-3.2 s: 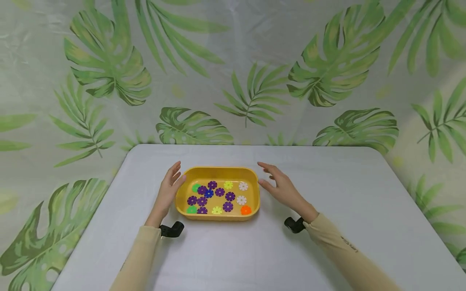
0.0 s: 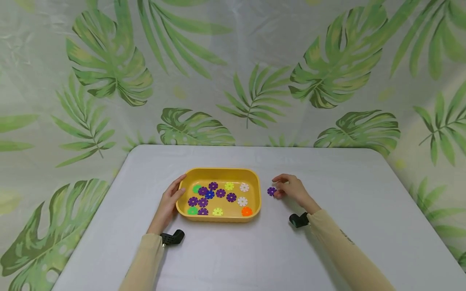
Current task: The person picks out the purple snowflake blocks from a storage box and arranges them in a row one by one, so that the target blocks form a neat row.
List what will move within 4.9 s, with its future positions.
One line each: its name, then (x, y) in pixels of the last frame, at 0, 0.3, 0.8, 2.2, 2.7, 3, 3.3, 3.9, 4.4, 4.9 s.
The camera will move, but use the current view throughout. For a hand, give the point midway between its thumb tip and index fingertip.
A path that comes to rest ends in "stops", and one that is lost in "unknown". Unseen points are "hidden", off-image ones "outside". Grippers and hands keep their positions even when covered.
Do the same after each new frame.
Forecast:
purple snowflake block: (232, 197) (232, 197) (232, 197) (259, 183) (287, 190) (284, 193) stops
right hand: (277, 182) (259, 174) (232, 189) (261, 178) (291, 185) (290, 187) (279, 181) (221, 193) (203, 207) (207, 206)

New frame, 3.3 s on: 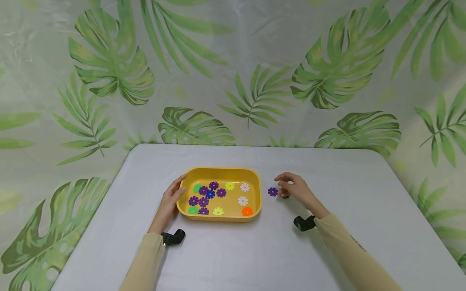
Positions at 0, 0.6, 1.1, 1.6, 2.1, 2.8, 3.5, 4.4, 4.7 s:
purple snowflake block: (204, 211) (204, 211) (204, 211) (205, 210) (239, 188) (298, 195) stops
right hand: (280, 181) (222, 192) (204, 207) (208, 205) (241, 185) (300, 190) (251, 177) (221, 185) (223, 191)

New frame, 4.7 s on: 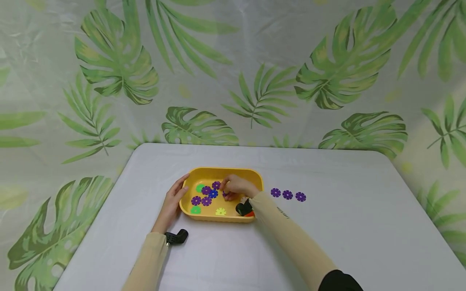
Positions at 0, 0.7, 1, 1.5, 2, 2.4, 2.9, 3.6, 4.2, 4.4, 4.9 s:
purple snowflake block: (226, 194) (246, 183) (278, 179) (314, 195) stops
purple snowflake block: (206, 201) (206, 201) (206, 201) (206, 201) (206, 201) (206, 201) (206, 201) (208, 199) (243, 182) (267, 179) (321, 193)
right hand: (226, 191) (247, 179) (280, 175) (315, 190) (299, 179) (250, 174) (211, 190) (211, 196) (244, 178) (269, 175) (322, 188)

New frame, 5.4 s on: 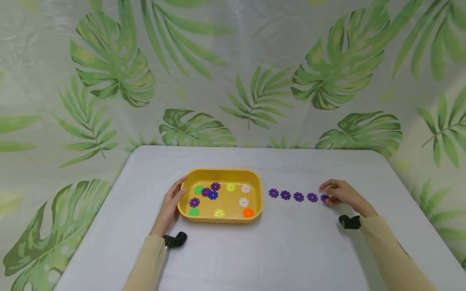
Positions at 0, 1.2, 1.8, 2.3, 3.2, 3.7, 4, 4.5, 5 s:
purple snowflake block: (194, 202) (194, 202) (194, 203) (202, 201) (273, 181) (326, 192) (337, 197) stops
right hand: (323, 189) (205, 190) (196, 199) (205, 197) (274, 177) (327, 187) (340, 193) (320, 182) (255, 173)

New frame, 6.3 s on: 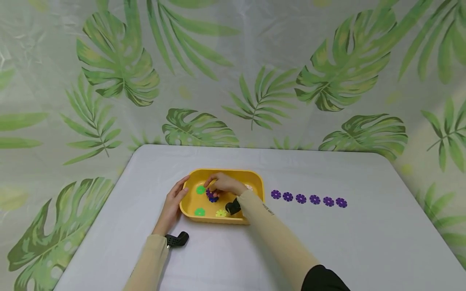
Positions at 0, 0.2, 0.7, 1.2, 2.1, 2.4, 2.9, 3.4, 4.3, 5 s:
purple snowflake block: (210, 193) (216, 190) (265, 178) (326, 189) (356, 205) stops
purple snowflake block: (218, 186) (218, 186) (218, 186) (218, 186) (218, 186) (218, 186) (218, 186) (218, 186) (225, 194) (287, 181)
right hand: (211, 188) (219, 186) (266, 175) (327, 184) (337, 185) (295, 174) (236, 175) (220, 185) (227, 192) (288, 177)

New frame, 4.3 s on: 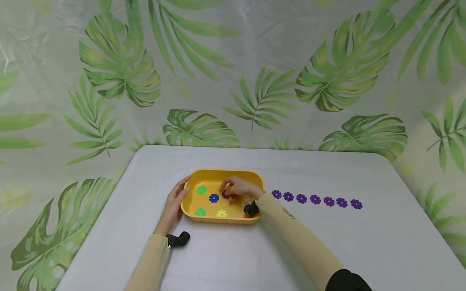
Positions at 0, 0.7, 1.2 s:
purple snowflake block: (226, 194) (287, 181) (349, 197)
right hand: (227, 192) (288, 176) (350, 193)

